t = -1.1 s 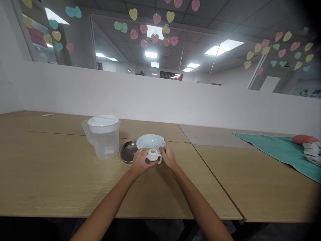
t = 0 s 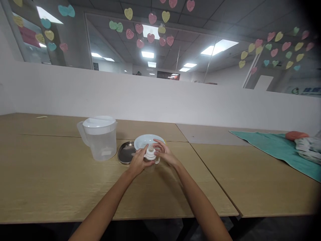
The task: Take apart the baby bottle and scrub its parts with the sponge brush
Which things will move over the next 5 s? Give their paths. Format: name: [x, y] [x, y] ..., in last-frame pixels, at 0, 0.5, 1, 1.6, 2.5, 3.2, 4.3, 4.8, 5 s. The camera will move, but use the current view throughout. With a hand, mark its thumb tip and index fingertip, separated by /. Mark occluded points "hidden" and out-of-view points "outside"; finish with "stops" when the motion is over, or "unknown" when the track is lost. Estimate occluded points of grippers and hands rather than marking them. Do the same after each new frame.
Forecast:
white screw collar ring: [150, 153] [152, 152] [155, 151] [175, 139] [170, 139] [158, 147] [143, 151] [144, 154] [144, 153]
clear nipple with weighted straw: [150, 149] [152, 148] [156, 150] [179, 140] [175, 141] [161, 147] hidden hidden hidden
left hand: [154, 162]/[150, 144] [155, 163]/[150, 144] [155, 163]/[150, 145] [156, 163]/[150, 145] [156, 163]/[151, 146] [156, 163]/[151, 147] [145, 156]/[142, 144] [146, 158]/[143, 145] [147, 159]/[144, 146]
right hand: [155, 153]/[155, 140] [155, 157]/[153, 143] [153, 158]/[151, 146] [174, 139]/[174, 135] [170, 140]/[169, 136] [157, 148]/[158, 144] [139, 148]/[143, 147] [142, 147]/[143, 147] [144, 145]/[145, 150]

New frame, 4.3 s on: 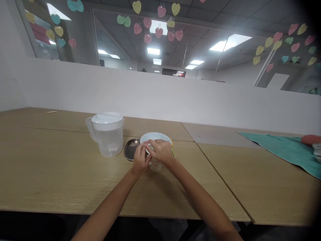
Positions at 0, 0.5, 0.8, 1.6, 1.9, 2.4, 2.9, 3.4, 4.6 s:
baby bottle body with white handles: [156, 165] [156, 165] [156, 165] [156, 165] [156, 165] [156, 165] [156, 165] [158, 160] [159, 158]
white screw collar ring: [150, 149] [150, 151] [151, 151] [146, 140] [149, 146] [156, 148] [156, 148] [156, 148] hidden
clear nipple with weighted straw: hidden hidden hidden [172, 139] [165, 144] hidden hidden hidden hidden
clear pitcher with white lid: [109, 135] [109, 135] [109, 135] [109, 135] [109, 135] [109, 135] [108, 133] [121, 130] [117, 125]
left hand: [152, 154]/[148, 142] [153, 156]/[150, 143] [153, 157]/[151, 144] [146, 146]/[143, 137] [149, 148]/[146, 143] [137, 142]/[131, 135] [124, 140]/[96, 140] [128, 141]/[111, 133] [129, 141]/[104, 135]
right hand: [146, 145]/[149, 145] [149, 144]/[150, 144] [151, 143]/[152, 148] [170, 136]/[171, 137] [164, 142]/[167, 143] [165, 144]/[165, 143] [169, 142]/[166, 144] [157, 157]/[157, 150] [156, 155]/[156, 148]

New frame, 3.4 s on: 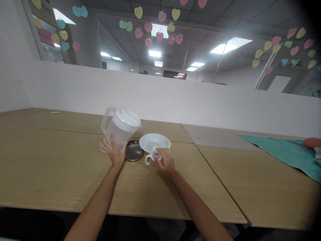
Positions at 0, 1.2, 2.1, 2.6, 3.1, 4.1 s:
clear pitcher with white lid: [121, 130] [117, 125] [116, 126] [104, 130] stops
left hand: [128, 141]/[111, 134] [129, 141]/[104, 134] [126, 141]/[103, 136] [119, 142]/[94, 140] stops

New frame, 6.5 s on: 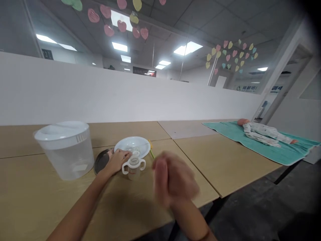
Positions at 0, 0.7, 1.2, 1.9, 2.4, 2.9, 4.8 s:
clear nipple with weighted straw: hidden [126, 159] [119, 156] [118, 154] [119, 154] [115, 145] [103, 151]
yellow sponge brush with green handle: [151, 151] [151, 151] [147, 154] [142, 136] [126, 149] [121, 156] [136, 146]
left hand: [131, 154]/[131, 157] [130, 158]/[129, 158] [124, 155]/[121, 151] [123, 152]/[123, 150] [122, 151]/[123, 150] [115, 148]/[118, 147] [104, 161]/[107, 151]
right hand: [156, 153]/[163, 172] [151, 155]/[153, 157] [155, 155]/[155, 156] [156, 144]/[156, 139] [146, 150]/[147, 149] [142, 154]/[144, 154] [153, 150]/[151, 147]

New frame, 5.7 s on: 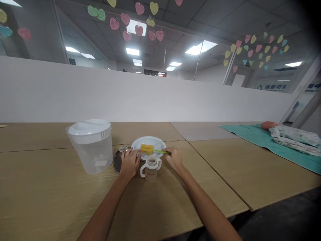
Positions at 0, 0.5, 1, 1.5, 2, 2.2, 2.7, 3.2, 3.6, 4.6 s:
clear bottle cap: hidden hidden hidden [147, 149] [143, 147] [141, 141] [128, 146] [128, 150] stops
yellow sponge brush with green handle: [153, 150] [153, 152] [158, 152] [157, 154] [153, 151] [155, 147] [158, 143] [157, 144] [164, 140] [163, 141]
left hand: [140, 154]/[141, 151] [141, 154]/[143, 148] [145, 153]/[145, 148] [147, 153]/[152, 145] [142, 139]/[148, 141] [146, 142]/[149, 137] [125, 148]/[131, 136] [125, 153]/[129, 141] [126, 159]/[130, 143] [150, 145]/[150, 146]
right hand: [167, 153]/[161, 151] [169, 155]/[163, 153] [172, 157]/[168, 154] [172, 157]/[169, 154] [170, 160]/[163, 152] [171, 156]/[165, 151] [173, 152]/[168, 149] [172, 153]/[168, 149] [177, 147]/[174, 146] [175, 147]/[172, 147]

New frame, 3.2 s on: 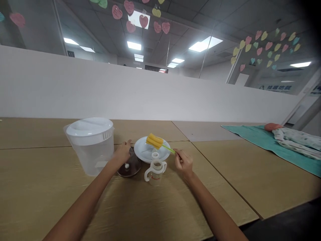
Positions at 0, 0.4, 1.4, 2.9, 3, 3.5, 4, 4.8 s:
white screw collar ring: [155, 155] [155, 155] [155, 155] [155, 155] [155, 155] [155, 155] [150, 151] [141, 144]
yellow sponge brush with green handle: [161, 145] [168, 141] [167, 142] [162, 146] [162, 146] [165, 148] [167, 148] [156, 156]
left hand: [127, 153]/[131, 141] [128, 159]/[132, 142] [153, 146]/[153, 146] [129, 164]/[133, 156] [129, 164]/[134, 155] [132, 164]/[134, 159] unknown
right hand: [178, 155]/[173, 151] [182, 149]/[178, 147] [180, 149]/[176, 148] [178, 151]/[174, 151] [178, 151]/[174, 151] [180, 149]/[178, 148] [181, 148]/[179, 147] [174, 153]/[172, 152]

